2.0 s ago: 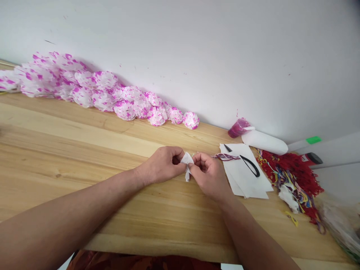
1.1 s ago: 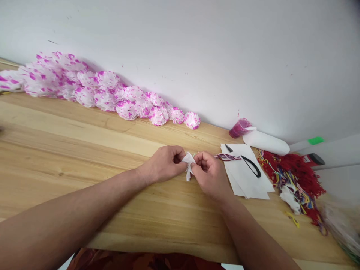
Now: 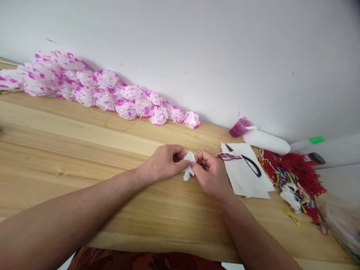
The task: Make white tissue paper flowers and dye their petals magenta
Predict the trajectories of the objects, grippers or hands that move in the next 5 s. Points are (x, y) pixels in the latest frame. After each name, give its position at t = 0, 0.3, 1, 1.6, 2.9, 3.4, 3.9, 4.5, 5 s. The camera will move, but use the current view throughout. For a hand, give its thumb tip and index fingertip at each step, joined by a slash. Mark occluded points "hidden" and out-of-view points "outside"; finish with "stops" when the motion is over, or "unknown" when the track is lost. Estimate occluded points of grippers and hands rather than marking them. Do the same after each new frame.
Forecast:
left hand: (189, 162)/(184, 165) (188, 163)/(184, 166) (188, 161)/(185, 162) (191, 161)/(182, 166) (187, 162)/(184, 164) (189, 158)/(186, 160) (193, 157)/(188, 157) (189, 157)/(187, 160) (189, 160)/(187, 162)

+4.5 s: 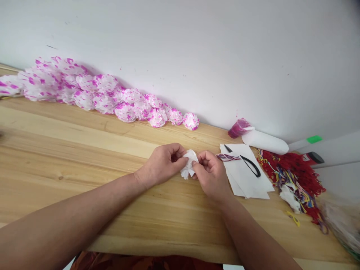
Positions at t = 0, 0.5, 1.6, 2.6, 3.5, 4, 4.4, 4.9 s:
white tissue paper flower: (189, 164) (188, 163) (194, 157) (192, 161) (188, 161) (190, 158) stops
right hand: (192, 161)/(196, 166) (190, 162)/(194, 166) (202, 154)/(203, 160) (199, 161)/(195, 162) (190, 159)/(194, 166) (191, 161)/(190, 162) (191, 162)/(192, 163) (193, 162)/(193, 164)

